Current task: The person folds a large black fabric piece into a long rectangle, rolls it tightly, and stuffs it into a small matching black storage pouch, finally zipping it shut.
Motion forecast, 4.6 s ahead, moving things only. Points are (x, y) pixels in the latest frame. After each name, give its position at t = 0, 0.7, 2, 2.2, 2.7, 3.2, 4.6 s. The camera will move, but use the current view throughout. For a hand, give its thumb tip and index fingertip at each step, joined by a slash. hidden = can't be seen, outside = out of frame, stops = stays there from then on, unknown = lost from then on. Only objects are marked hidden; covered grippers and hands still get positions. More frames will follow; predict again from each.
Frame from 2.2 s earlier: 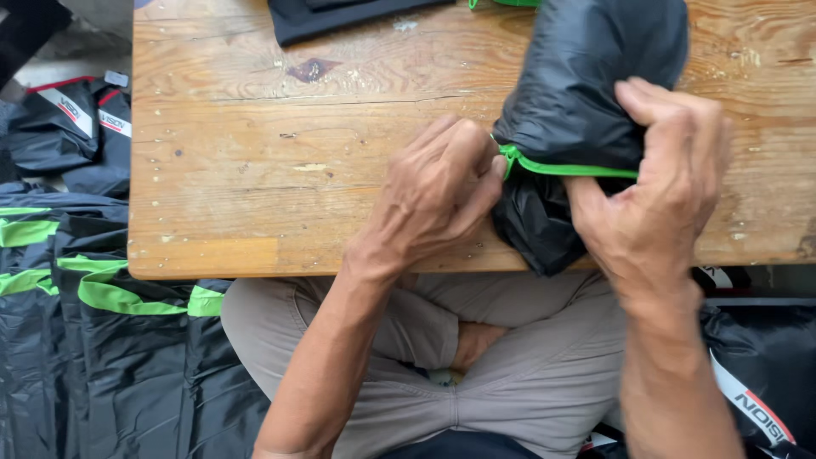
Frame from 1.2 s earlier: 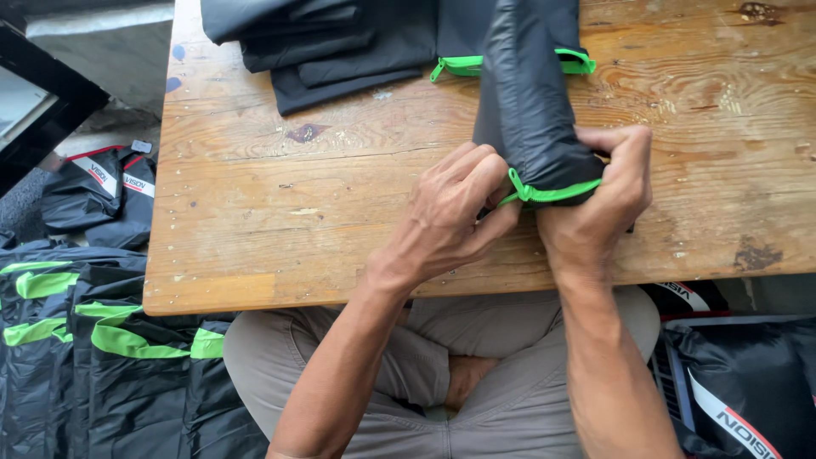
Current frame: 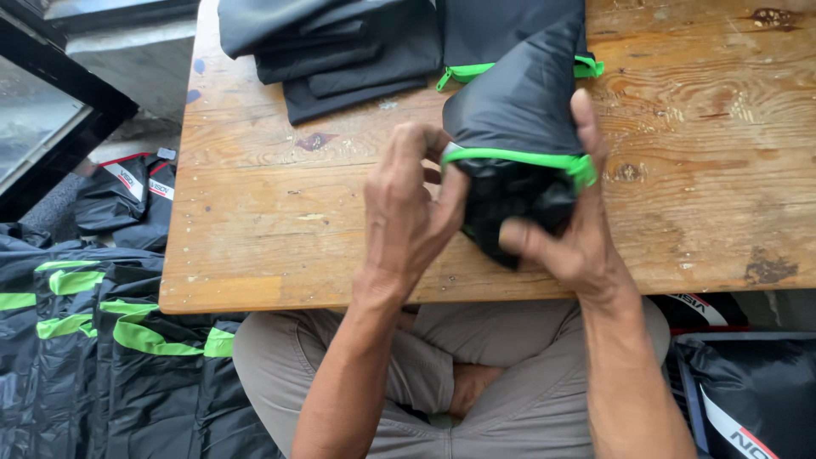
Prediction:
black pouch with green zipper: (520, 115) (508, 143) (412, 152) (408, 152) (349, 210) (368, 201) (397, 188)
rolled black fabric: (513, 204) (526, 247) (449, 243) (450, 241) (449, 223) (448, 206) hidden
left hand: (450, 170)/(445, 160) (478, 234)/(482, 250) (404, 246)/(385, 252) (423, 256)/(402, 268) (455, 375)/(447, 382) (416, 192)/(418, 133) (460, 199)/(468, 176)
right hand: (507, 236)/(583, 113) (563, 162)/(560, 177) (455, 227)/(440, 171) (456, 188)/(449, 178) (400, 262)/(400, 277) (467, 264)/(465, 204) (452, 307)/(472, 240)

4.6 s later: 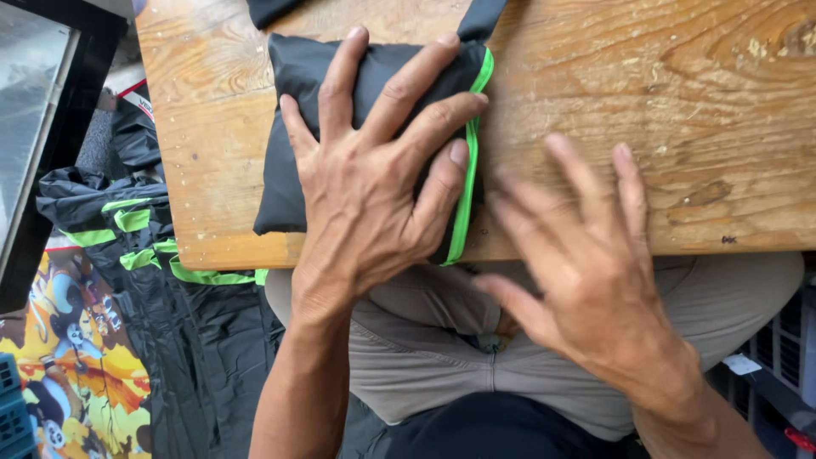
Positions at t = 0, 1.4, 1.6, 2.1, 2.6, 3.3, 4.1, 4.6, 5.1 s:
black pouch with green zipper: (372, 147) (314, 153) (318, 151) (314, 148) (337, 191) (391, 213) (404, 183) (429, 173) (451, 224)
rolled black fabric: hidden (427, 152) (430, 149) (426, 144) (431, 175) (509, 163) (535, 202) (567, 153) (633, 201)
left hand: (469, 156)/(485, 110) (401, 235)/(411, 239) (408, 230)/(418, 234) (406, 229)/(407, 255) (384, 303)/(376, 343) (456, 328)/(400, 182) (437, 252)/(483, 130) (517, 253)/(539, 254) (571, 399)/(538, 367)
right hand: (471, 287)/(496, 201) (431, 234)/(439, 231) (439, 216)/(442, 221) (462, 223)/(472, 210) (428, 329)/(474, 228) (439, 297)/(456, 279) (532, 337)/(527, 209) (573, 316)/(556, 281) (636, 307)/(625, 274)

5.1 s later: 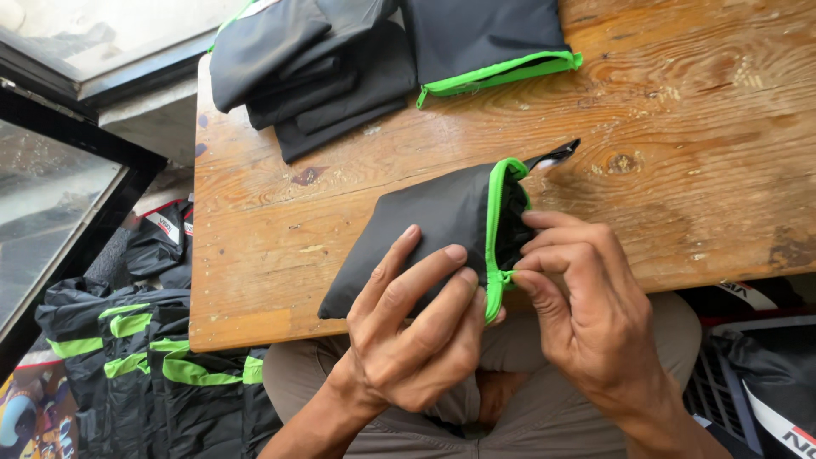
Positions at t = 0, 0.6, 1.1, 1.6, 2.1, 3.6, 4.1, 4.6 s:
black pouch with green zipper: (427, 242) (423, 257) (440, 281) (459, 291) (468, 303) (495, 324) (501, 347) (500, 346)
rolled black fabric: (513, 223) (457, 224) (472, 243) (487, 274) (508, 251) (547, 326) (546, 347) (555, 329)
left hand: (495, 320)/(480, 315) (343, 323)/(338, 298) (451, 341)/(408, 231) (436, 356)/(432, 280) (440, 366)/(451, 311) (460, 413)/(392, 299) (436, 416)/(465, 366) (483, 385)/(470, 353)
right hand: (531, 284)/(528, 275) (468, 353)/(516, 264) (480, 329)/(483, 280) (464, 357)/(499, 309) (463, 387)/(489, 333) (545, 388)/(581, 283) (526, 407)/(521, 321) (521, 373)/(603, 249)

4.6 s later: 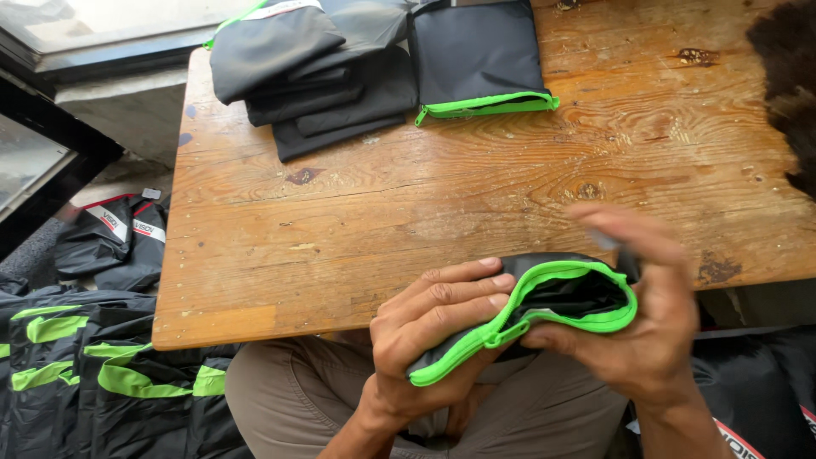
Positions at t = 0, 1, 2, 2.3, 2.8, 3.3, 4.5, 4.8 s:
black pouch with green zipper: (523, 312) (527, 324) (525, 314) (526, 306) (517, 310) (423, 159) (409, 91) (418, 119)
rolled black fabric: (571, 296) (563, 308) (567, 291) (598, 281) hidden hidden hidden hidden
left hand: (513, 342)/(505, 313) (522, 385)/(504, 330) (517, 371)/(505, 310) (530, 372)/(513, 316) (567, 411)/(565, 388) (402, 138)/(397, 131) (350, 101)/(289, 36) (399, 142)/(392, 120)
right hand: (531, 343)/(608, 233) (518, 399)/(537, 345) (528, 368)/(519, 357) (595, 310)/(588, 307) (674, 257)/(600, 223) (471, 164)/(466, 88) (470, 133)/(455, 112) (449, 132)/(441, 109)

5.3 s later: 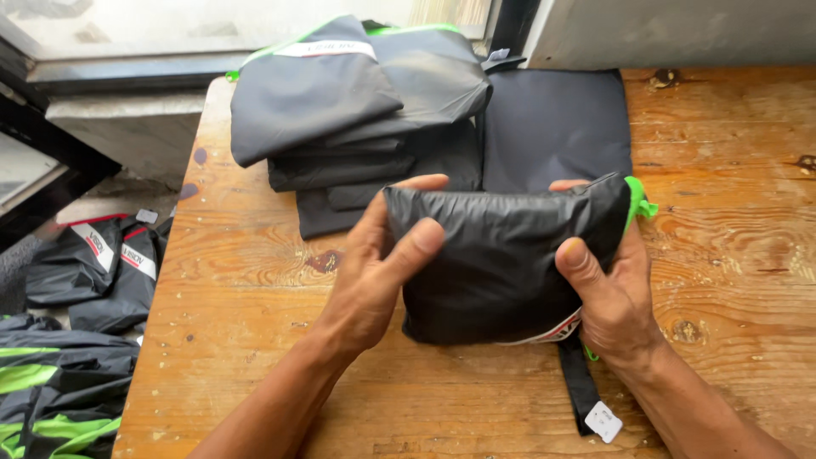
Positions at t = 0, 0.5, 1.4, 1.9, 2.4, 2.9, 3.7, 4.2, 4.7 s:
black pouch with green zipper: (504, 261) (505, 283) (490, 214) (498, 222) (507, 279) (495, 282) (486, 254) (487, 256) (494, 263)
left hand: (439, 235)/(445, 192) (420, 209)/(447, 211) (462, 273)/(425, 234) (455, 288)/(426, 221) (481, 278)/(466, 241) (438, 231)/(444, 227) (469, 314)/(442, 216) (457, 323)/(433, 217) (416, 227)/(440, 196)
right hand: (567, 252)/(562, 197) (635, 204)/(585, 194) (501, 318)/(515, 218) (480, 299)/(497, 273) (551, 249)/(555, 213) (590, 221)/(566, 222) (513, 323)/(529, 214) (505, 306)/(509, 237) (603, 232)/(549, 194)

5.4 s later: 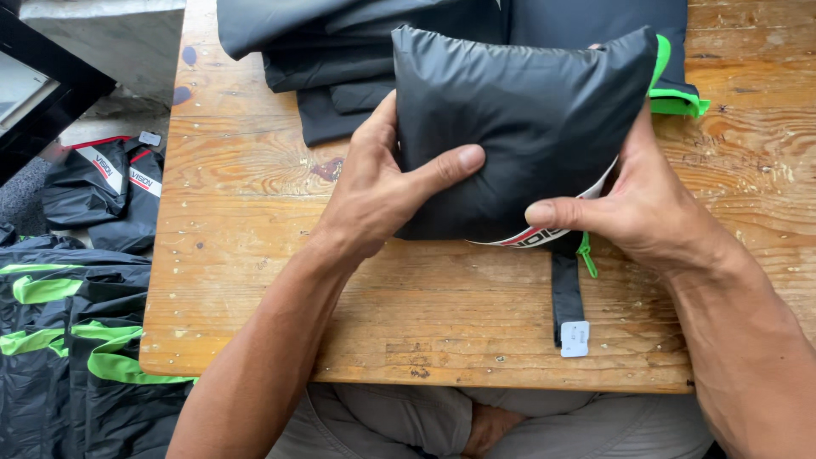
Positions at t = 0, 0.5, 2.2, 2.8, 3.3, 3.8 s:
black pouch with green zipper: (516, 134) (524, 141) outside outside outside outside
left hand: (480, 159)/(459, 117) (470, 222)/(441, 108) (435, 351)/(444, 299) (453, 379)/(444, 364) (559, 443)/(569, 419) outside
right hand: (533, 220)/(580, 80) (520, 208)/(537, 129) outside unknown

